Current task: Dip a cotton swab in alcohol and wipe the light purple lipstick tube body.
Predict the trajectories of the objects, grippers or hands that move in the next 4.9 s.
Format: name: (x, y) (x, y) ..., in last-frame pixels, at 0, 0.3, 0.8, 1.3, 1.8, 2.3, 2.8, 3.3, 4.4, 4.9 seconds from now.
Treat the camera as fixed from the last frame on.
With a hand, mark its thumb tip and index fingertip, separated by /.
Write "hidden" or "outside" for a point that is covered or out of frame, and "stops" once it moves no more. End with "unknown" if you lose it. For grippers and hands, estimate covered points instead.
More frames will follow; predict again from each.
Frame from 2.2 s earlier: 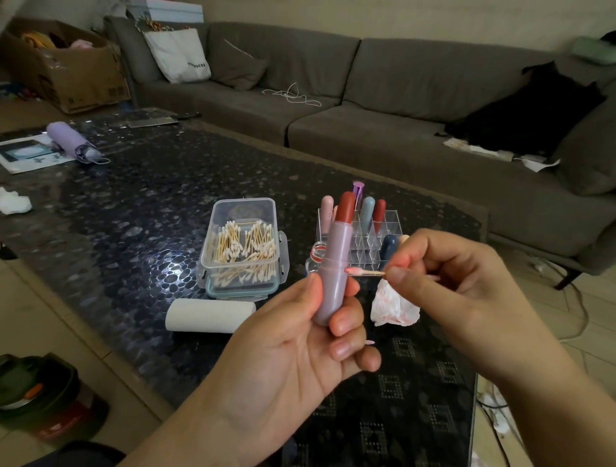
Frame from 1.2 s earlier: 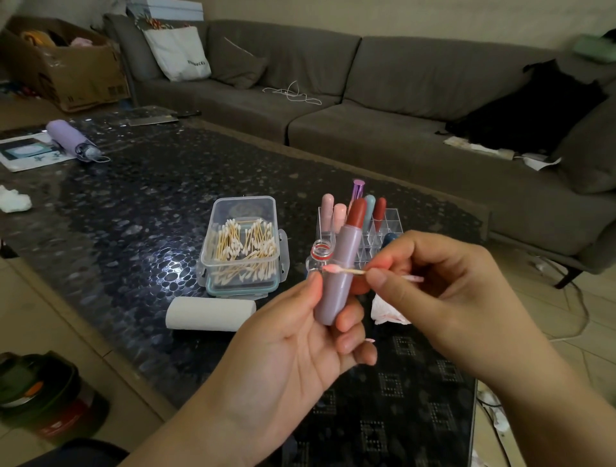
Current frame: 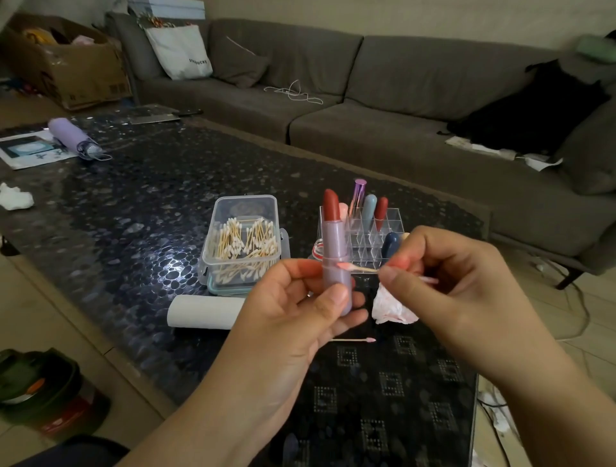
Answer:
light purple lipstick: (336, 255) (342, 256) (340, 250) (348, 251) (332, 251) (327, 254) (325, 254) (338, 257) (314, 249) (331, 272)
pink-stained cotton swab: (377, 272) (366, 281) (372, 271) (380, 272) (356, 273) (362, 273) (361, 271) (352, 277) (396, 267) (366, 329)
left hand: (358, 293)/(341, 266) (370, 311)/(369, 282) (342, 281)/(349, 271) (359, 296)/(355, 271) (356, 295)/(344, 273) (317, 269)/(351, 274) (337, 278)/(342, 275) (345, 290)/(342, 282) (317, 274)/(325, 265) (332, 294)/(334, 282)
right hand: (374, 277)/(385, 286) (361, 288)/(376, 301) (383, 277)/(385, 287) (385, 273)/(394, 284) (359, 282)/(372, 292) (364, 279)/(371, 287) (368, 272)/(380, 285) (356, 284)/(369, 293) (392, 265)/(392, 273) (365, 320)/(358, 323)

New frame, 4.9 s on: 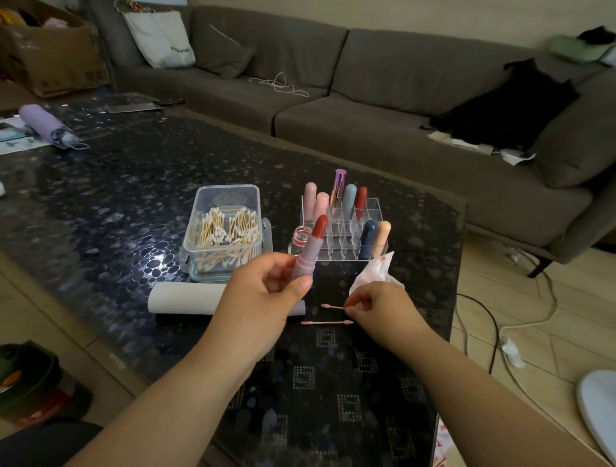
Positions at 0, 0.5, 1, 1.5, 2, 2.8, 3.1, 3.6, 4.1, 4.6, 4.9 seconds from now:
light purple lipstick: (309, 255) (308, 251) (284, 250) (283, 261) (324, 277) stops
light purple lipstick cap: (297, 308) (297, 308) (297, 308) (303, 299) (366, 300) (360, 307) (355, 307) (316, 298) (305, 291) (318, 294) (317, 294)
pink-stained cotton swab: (342, 308) (343, 310) (343, 310) (343, 310) (343, 310) (343, 310) (343, 310) (343, 310) (355, 294) (355, 284) (358, 286)
left hand: (310, 276)/(312, 265) (310, 273)/(313, 264) (290, 276)/(292, 270) (293, 278)/(290, 268) (328, 292)/(325, 284) (330, 295)/(325, 281) (317, 290)/(312, 282) (315, 299)/(321, 286) (299, 297)/(308, 283) (312, 295)/(328, 291) (310, 293)/(326, 286)
right hand: (344, 304)/(337, 307) (347, 292)/(341, 284) (337, 286)/(330, 278) (309, 300)/(307, 287) (366, 303)/(363, 291) (357, 310)/(355, 295) (353, 314)/(350, 298) (347, 301)/(339, 287) (358, 295)/(355, 293) (360, 292)/(345, 291) (362, 292)/(352, 292)

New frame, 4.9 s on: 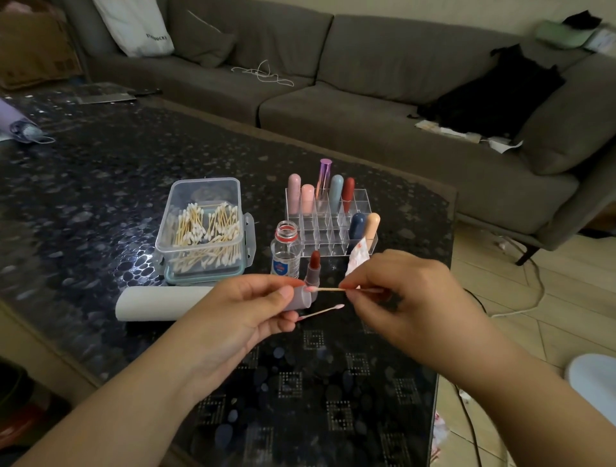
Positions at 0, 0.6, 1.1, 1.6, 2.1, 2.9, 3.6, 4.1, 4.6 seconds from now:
light purple lipstick cap: (297, 299) (293, 294) (296, 294) (293, 291) (273, 284) (266, 271) (271, 289) (267, 293) (274, 291)
pink-stained cotton swab: (343, 290) (335, 293) (337, 292) (342, 304) (343, 317) (332, 338) stops
left hand: (293, 295)/(310, 287) (297, 306)/(310, 277) (299, 307)/(314, 282) (296, 291)/(312, 283) (275, 282)/(286, 265) (277, 271)/(288, 268) (332, 302)/(317, 323) (330, 310)/(311, 328) (332, 312)/(322, 315)
right hand: (349, 293)/(338, 292) (345, 301)/(335, 303) (346, 301)/(338, 302) (344, 308)/(337, 311) (345, 309)/(340, 312) (299, 279)/(299, 279) (307, 267)/(302, 283) (304, 266)/(294, 272) (322, 258)/(298, 260)

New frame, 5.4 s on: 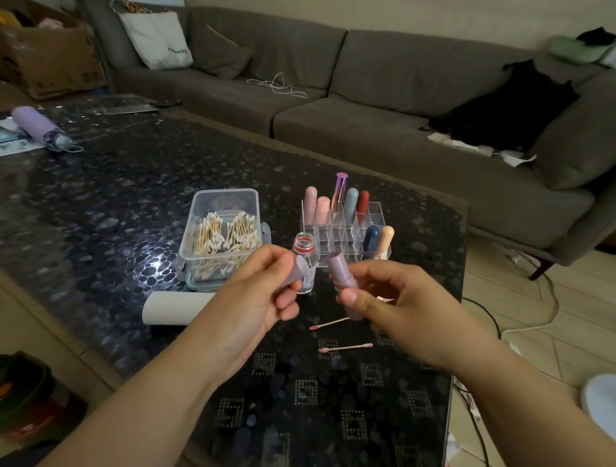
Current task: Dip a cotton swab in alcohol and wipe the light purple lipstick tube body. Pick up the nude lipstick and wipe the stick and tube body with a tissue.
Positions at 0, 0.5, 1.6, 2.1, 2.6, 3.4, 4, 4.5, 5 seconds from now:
light purple lipstick: (345, 284) (329, 295) (398, 191) (381, 195) (376, 208) stops
light purple lipstick cap: (295, 272) (304, 270) (404, 175) (385, 182) (377, 196) stops
nude lipstick: (384, 246) (384, 246) (384, 246) (384, 246) (384, 246) (394, 235) (312, 298) (310, 274) (321, 275)
nude lipstick cap: (387, 234) (387, 234) (387, 234) (387, 234) (387, 234) (407, 216) (365, 263) (329, 306) (340, 300)
left hand: (294, 259)/(299, 273) (315, 277)/(311, 272) (340, 199)/(335, 188) (338, 198)/(336, 195) (341, 198)/(336, 201) (386, 251)/(381, 226) (317, 302)/(316, 313) (314, 281)/(319, 277) (315, 276)/(344, 285)
right hand: (339, 295)/(327, 285) (323, 308)/(315, 296) (382, 203)/(393, 194) (374, 203)/(380, 198) (373, 205)/(378, 196) (401, 214)/(400, 214) (366, 253)/(361, 256) (326, 296)/(330, 286) (342, 256)/(320, 245)

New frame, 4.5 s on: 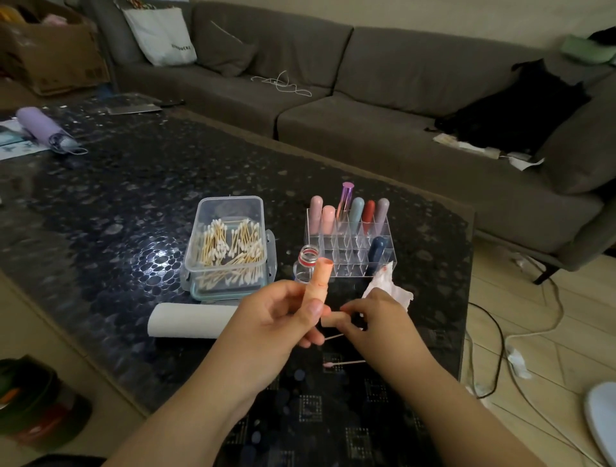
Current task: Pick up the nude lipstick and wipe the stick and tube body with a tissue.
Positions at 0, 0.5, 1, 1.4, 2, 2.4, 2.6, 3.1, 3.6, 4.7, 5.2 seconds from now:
nude lipstick: (316, 292) (327, 297) (329, 300) (336, 294) (341, 297) (323, 292) (326, 290) (341, 282) (338, 286) (348, 288) (356, 293)
nude lipstick cap: (334, 319) (347, 325) (347, 325) (347, 325) (347, 325) (347, 325) (347, 325) (347, 325) hidden hidden hidden
stained white tissue: (389, 287) (389, 287) (389, 287) (389, 287) (389, 287) (389, 287) (388, 297) (377, 287) (382, 325) (397, 323) (403, 331)
left hand: (320, 300)/(325, 295) (321, 298)/(351, 306) (356, 322)/(340, 317) (354, 322)/(339, 311) (352, 316)/(352, 310) (328, 306)/(333, 302) (333, 303)/(335, 299) (356, 295)/(367, 291) (349, 303)/(357, 305) (358, 311)/(366, 310) (373, 318)/(375, 313)
right hand: (331, 310)/(335, 299) (350, 280)/(327, 267) (341, 285)/(325, 277) (348, 279)/(331, 283) (345, 294)/(330, 285) (397, 294)/(400, 278) (392, 288)/(407, 278) (376, 290)/(372, 286) (366, 286)/(357, 283) (372, 283)/(347, 279) (371, 281)/(337, 278)

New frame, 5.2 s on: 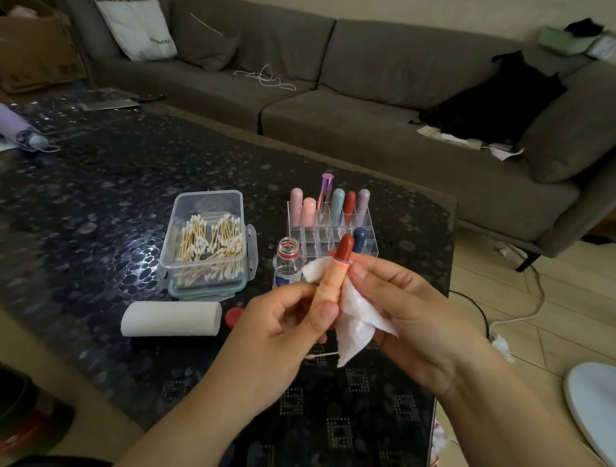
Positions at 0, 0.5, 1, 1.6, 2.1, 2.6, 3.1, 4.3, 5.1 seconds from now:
nude lipstick: (331, 282) (331, 280) (338, 278) (337, 273) (343, 266) (345, 262) (345, 262) (345, 266) (345, 267)
stained white tissue: (355, 313) (358, 309) (359, 312) (347, 311) (345, 300) (348, 299) (346, 301) (331, 308) (327, 315)
left hand: (345, 306)/(349, 302) (337, 301)/(349, 309) (340, 298)/(358, 312) (367, 317)/(333, 309) (350, 313)/(340, 305) (346, 303)/(356, 302) (334, 293)/(349, 304) (342, 298)/(341, 290) (358, 311)/(335, 291)
right hand: (344, 269)/(310, 267) (352, 279)/(317, 268) (344, 266)/(319, 282) (346, 269)/(320, 277) (354, 263)/(329, 268) (355, 261)/(328, 269) (355, 261)/(328, 268) (354, 270)/(328, 269) (352, 271)/(322, 272)

